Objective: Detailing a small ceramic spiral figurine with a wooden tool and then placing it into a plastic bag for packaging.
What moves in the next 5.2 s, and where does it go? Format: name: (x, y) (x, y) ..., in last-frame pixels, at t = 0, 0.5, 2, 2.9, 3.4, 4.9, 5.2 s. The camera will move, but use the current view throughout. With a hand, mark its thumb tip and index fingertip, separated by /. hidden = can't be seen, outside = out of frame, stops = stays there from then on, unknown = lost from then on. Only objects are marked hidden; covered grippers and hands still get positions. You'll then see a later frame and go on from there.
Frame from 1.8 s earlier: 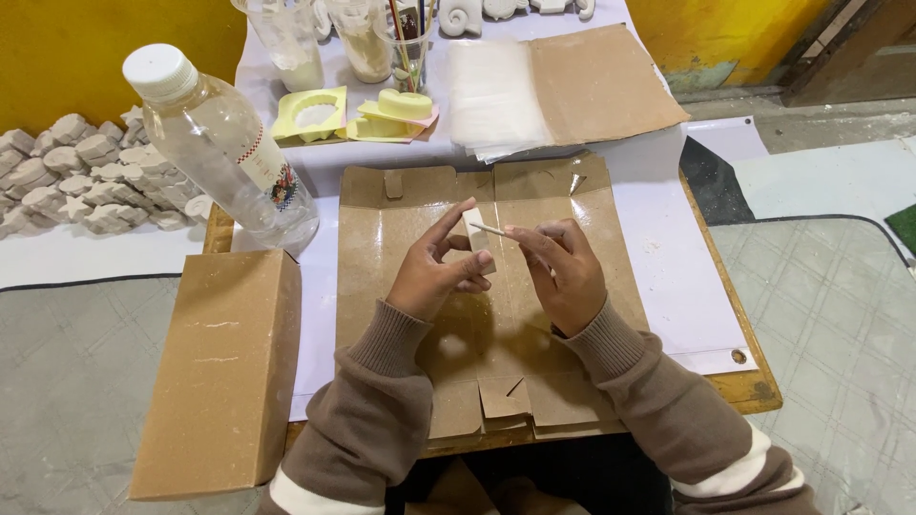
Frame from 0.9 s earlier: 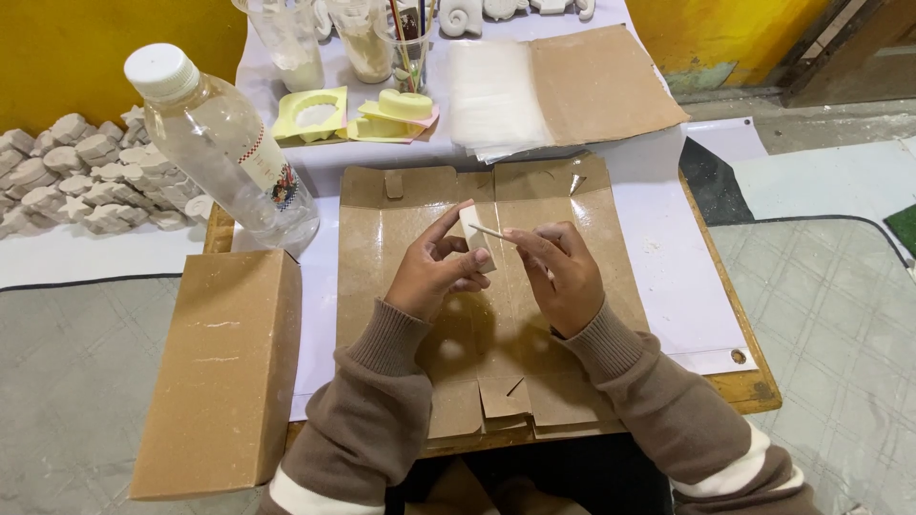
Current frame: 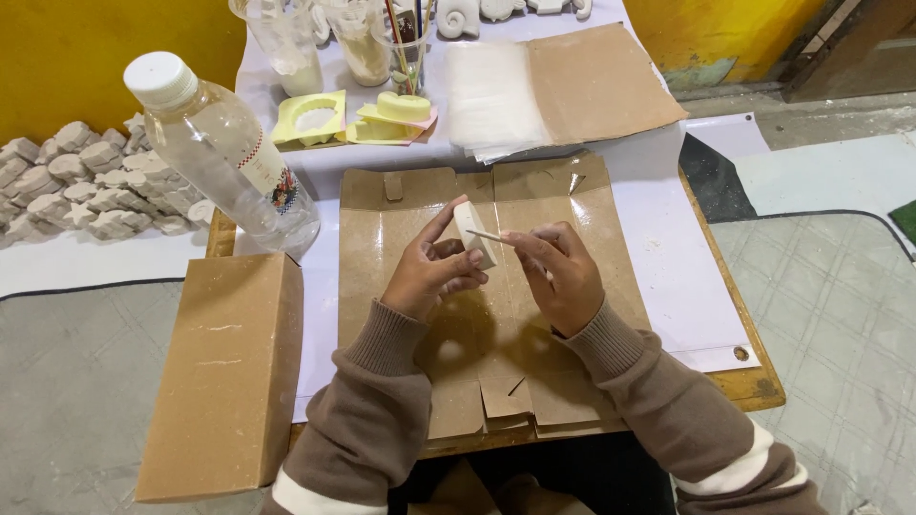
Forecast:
white ceramic spiral figurine: (474, 235) (480, 239) (470, 237) (466, 237) (447, 236) (491, 239) (506, 226)
flat wooden stick: (488, 236) (490, 232) (488, 245) (486, 261) (506, 238) hidden (481, 231)
left hand: (481, 256)/(459, 201) (482, 252)/(466, 206) (445, 230)/(470, 223) (434, 229)/(469, 245) (415, 234)/(469, 211) (507, 273)/(469, 201) (462, 233)/(451, 234)
right hand: (523, 246)/(507, 235) (527, 242)/(508, 230) (522, 244)/(507, 242) (525, 249)/(507, 257) (520, 244)/(529, 185) (502, 251)/(512, 198) (522, 234)/(549, 183)

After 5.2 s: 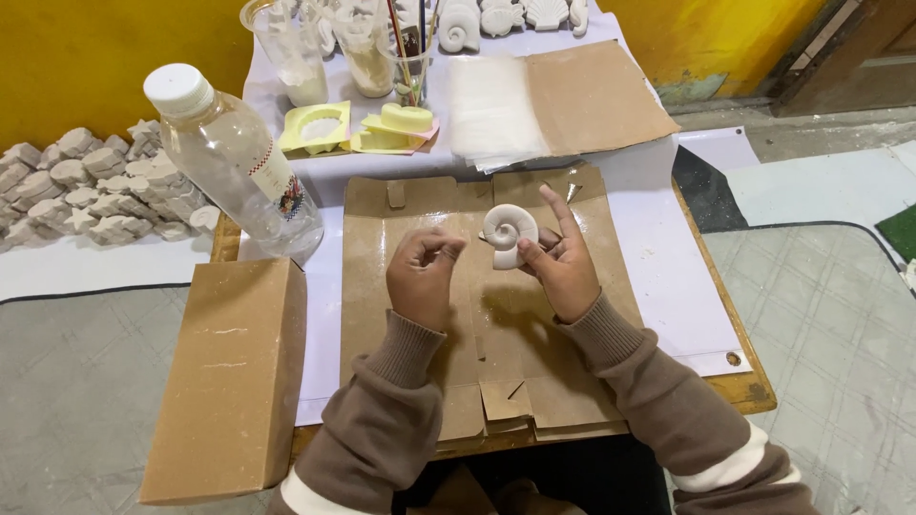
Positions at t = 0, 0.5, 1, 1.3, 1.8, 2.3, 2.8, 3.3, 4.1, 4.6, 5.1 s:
white ceramic spiral figurine: (508, 235) (479, 253) (476, 254) (475, 252) (473, 254) (486, 260) (498, 266) (498, 265) (496, 269) (493, 265) (510, 285)
flat wooden stick: (484, 239) (543, 256) (518, 246) (510, 243) (512, 243) (514, 243) (516, 243) (495, 236) (500, 238) (501, 240) (509, 240)
left hand: (466, 241)/(455, 242) (441, 237)/(472, 240) (441, 236)/(462, 239) (435, 231)/(460, 229) (434, 234)/(457, 230) (492, 267)/(478, 243) (518, 283)/(495, 251) (511, 276)/(470, 219) (516, 277)/(468, 213) (508, 283)/(462, 224) (516, 312)/(481, 235)
right hand: (524, 242)/(550, 193) (488, 287)/(507, 218) (521, 308)/(489, 236) (522, 291)/(499, 216) (516, 288)/(490, 223) (538, 284)/(490, 231) (550, 278)/(509, 218) (496, 276)/(497, 232) (545, 269)/(497, 243) (511, 266)/(500, 247) (562, 276)/(505, 271)

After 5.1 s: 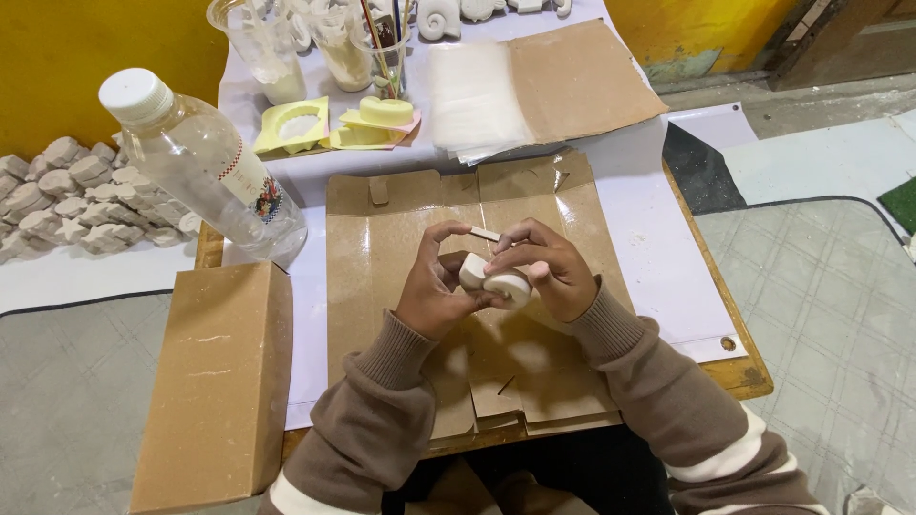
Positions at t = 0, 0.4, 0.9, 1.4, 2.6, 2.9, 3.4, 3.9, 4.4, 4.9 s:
white ceramic spiral figurine: (494, 280) (487, 268) (474, 258) (459, 262) (473, 263) (473, 262) (474, 263) (461, 256) (445, 239) (444, 238)
flat wooden stick: (488, 235) (486, 232) (504, 229) (475, 218) (483, 226) (483, 226) (466, 218) (497, 229) (502, 217) (502, 217)
left hand: (501, 307)/(463, 229) (498, 284)/(462, 228) (454, 243)/(462, 227) (445, 243)/(457, 242) (482, 269)/(464, 248) (494, 272)/(465, 237) (497, 276)/(455, 231) (438, 234)/(455, 231) (426, 227)/(436, 226) (430, 234)/(427, 224)
right hand: (542, 270)/(487, 266) (486, 275)/(484, 227) (535, 249)/(520, 190) (509, 303)/(485, 223) (539, 291)/(470, 245) (525, 293)/(468, 246) (526, 288)/(475, 230) (498, 248)/(501, 197) (493, 113)/(481, 89) (490, 102)/(484, 98)

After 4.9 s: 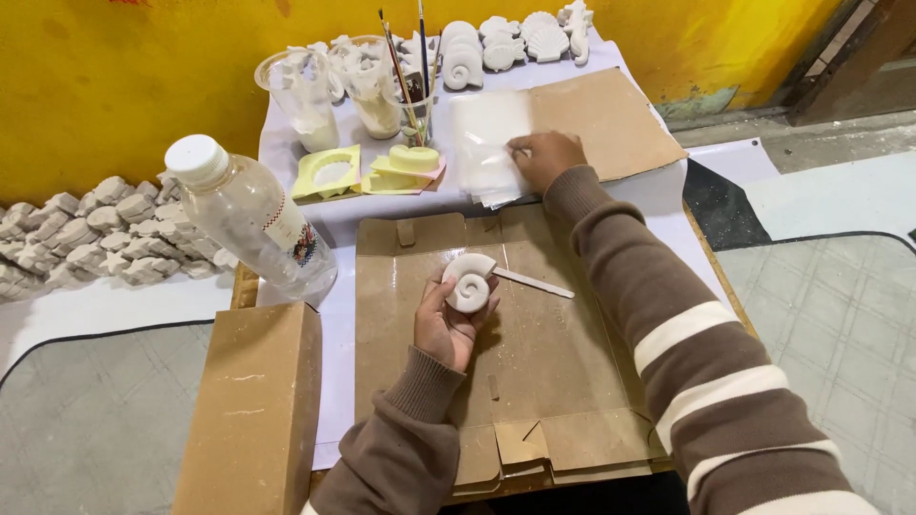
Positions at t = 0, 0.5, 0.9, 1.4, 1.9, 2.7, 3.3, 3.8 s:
white ceramic spiral figurine: (468, 282) (458, 278) (427, 267) (498, 287) (526, 315) (587, 236) (534, 293) (567, 255)
clear plastic bag: (491, 143) (499, 143) (563, 249) (514, 370) (529, 395) (514, 360) (514, 366) (526, 362)
left hand: (455, 278)/(452, 268) (461, 285)/(443, 252) (426, 275)/(429, 253) (495, 291)/(518, 286) (534, 336)/(535, 332) (506, 297)/(485, 307) (483, 286)/(474, 278) (493, 298)/(478, 271)
right hand: (512, 149)/(506, 145) (531, 115)/(525, 114) (592, 231)/(579, 234) (543, 286)/(527, 284) (546, 275)/(529, 265) (601, 224)/(578, 217) (546, 292)/(538, 269) (585, 252)/(580, 231)

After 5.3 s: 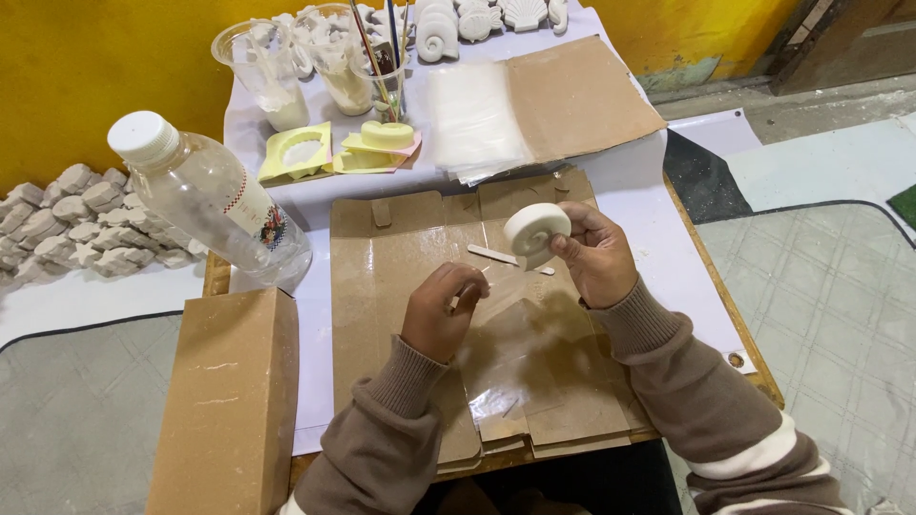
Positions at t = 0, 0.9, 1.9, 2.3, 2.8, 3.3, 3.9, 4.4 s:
white ceramic spiral figurine: (537, 233) (513, 255) (503, 259) (500, 263) (497, 270) (499, 274) (510, 260) (506, 262)
clear plastic bag: (504, 348) (487, 336) stops
left hand: (483, 285)/(484, 292) (460, 274)/(440, 251) (476, 275)/(457, 240) (481, 277)/(462, 239) (485, 276)/(467, 240) (478, 274)/(461, 243) (464, 261)/(469, 270) (496, 288)/(463, 238)
right hand: (554, 235)/(556, 207) (525, 261)/(528, 229) (512, 260)/(512, 229) (508, 266)/(509, 234) (507, 268)/(501, 241) (505, 265)/(501, 241) (521, 247)/(518, 221) (514, 251)/(513, 226)

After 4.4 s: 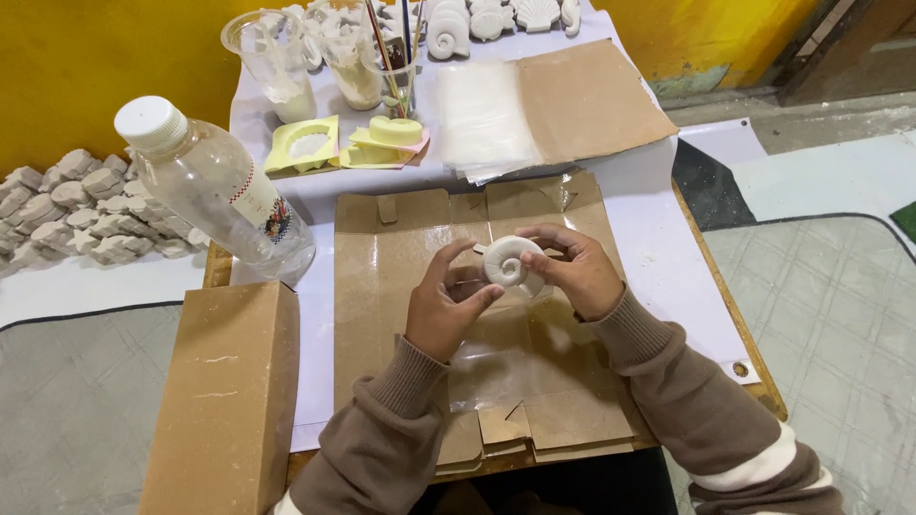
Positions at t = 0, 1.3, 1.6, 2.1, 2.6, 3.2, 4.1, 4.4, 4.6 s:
white ceramic spiral figurine: (512, 265) (507, 279) (509, 285) (507, 276) (485, 260) (493, 266) (507, 264) stops
clear plastic bag: (494, 343) (497, 344) (497, 347) (495, 345) (501, 338) (509, 341) (520, 345) stops
left hand: (503, 291)/(470, 239) (491, 281)/(482, 280) (492, 281)/(484, 280) (503, 291)/(461, 237) (481, 272)/(464, 235) (487, 276)/(474, 242) (464, 259)/(468, 263) (480, 266)/(484, 278) (469, 266)/(476, 276)
right hand: (521, 253)/(520, 228) (508, 272)/(505, 246) (502, 275)/(498, 255) (510, 263)/(506, 242) (533, 238)/(515, 222) (533, 246)/(528, 238) (514, 254)/(508, 232) stops

